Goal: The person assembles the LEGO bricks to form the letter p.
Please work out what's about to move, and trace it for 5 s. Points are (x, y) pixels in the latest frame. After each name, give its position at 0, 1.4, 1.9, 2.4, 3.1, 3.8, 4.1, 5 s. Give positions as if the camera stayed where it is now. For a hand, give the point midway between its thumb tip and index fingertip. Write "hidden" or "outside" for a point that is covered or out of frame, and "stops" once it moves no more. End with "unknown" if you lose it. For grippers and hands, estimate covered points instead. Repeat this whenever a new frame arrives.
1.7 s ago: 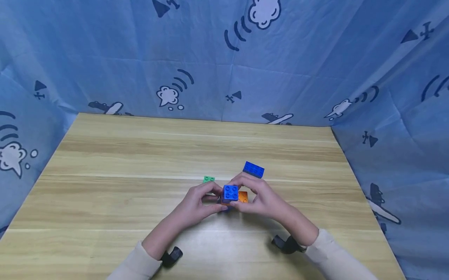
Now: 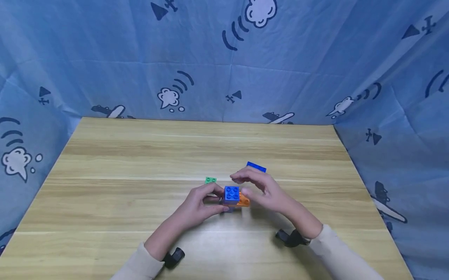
green square brick: (210, 180) (210, 180) (210, 180) (211, 180) (216, 179) (226, 177) (232, 177) (248, 175)
right hand: (242, 185) (220, 186) (218, 185) (218, 185) (222, 183) (232, 179) (237, 180) (252, 177)

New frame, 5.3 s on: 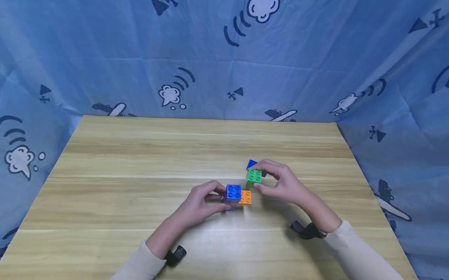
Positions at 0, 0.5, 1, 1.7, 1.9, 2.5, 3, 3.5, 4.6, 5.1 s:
green square brick: (254, 177) (257, 185) (256, 192) stops
right hand: (258, 179) (261, 187) (261, 194) stops

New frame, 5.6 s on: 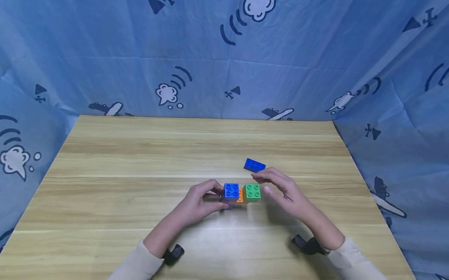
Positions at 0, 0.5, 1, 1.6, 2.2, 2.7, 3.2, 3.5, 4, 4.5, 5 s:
right hand: (265, 182) (269, 174) (271, 169) (266, 167) (262, 167) stops

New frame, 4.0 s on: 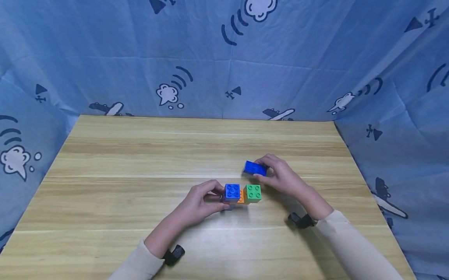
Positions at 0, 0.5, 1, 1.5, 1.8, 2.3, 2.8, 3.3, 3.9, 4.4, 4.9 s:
long blue brick: (255, 169) (257, 168) (257, 168) (256, 170) (255, 172) (249, 181) (246, 186) (244, 188) stops
right hand: (261, 171) (263, 170) (264, 170) (262, 172) (261, 175) (255, 184) (251, 190) (249, 190) stops

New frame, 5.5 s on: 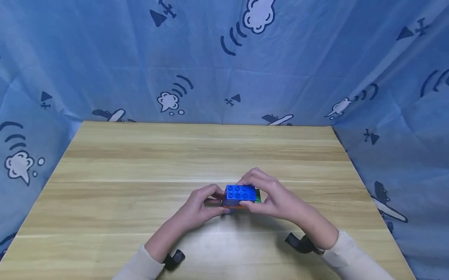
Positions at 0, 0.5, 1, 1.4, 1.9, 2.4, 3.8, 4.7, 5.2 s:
green square brick: (257, 196) (257, 196) (257, 196) (257, 197) (257, 199) (257, 201) (244, 184) (238, 178) (237, 180)
long blue brick: (241, 194) (240, 193) (241, 192) (240, 190) (240, 192) (241, 193) (231, 171) (225, 167) (224, 169)
blue and orange brick stack: (232, 205) (231, 205) (232, 204) (233, 204) (232, 205) (233, 206) (225, 201) (221, 194) (220, 196)
left hand: (235, 205) (235, 205) (236, 204) (236, 204) (236, 203) (235, 201) (231, 186) (226, 183) (226, 184)
right hand: (247, 196) (246, 196) (250, 194) (258, 197) (258, 200) (259, 199) (252, 183) (245, 182) (247, 186)

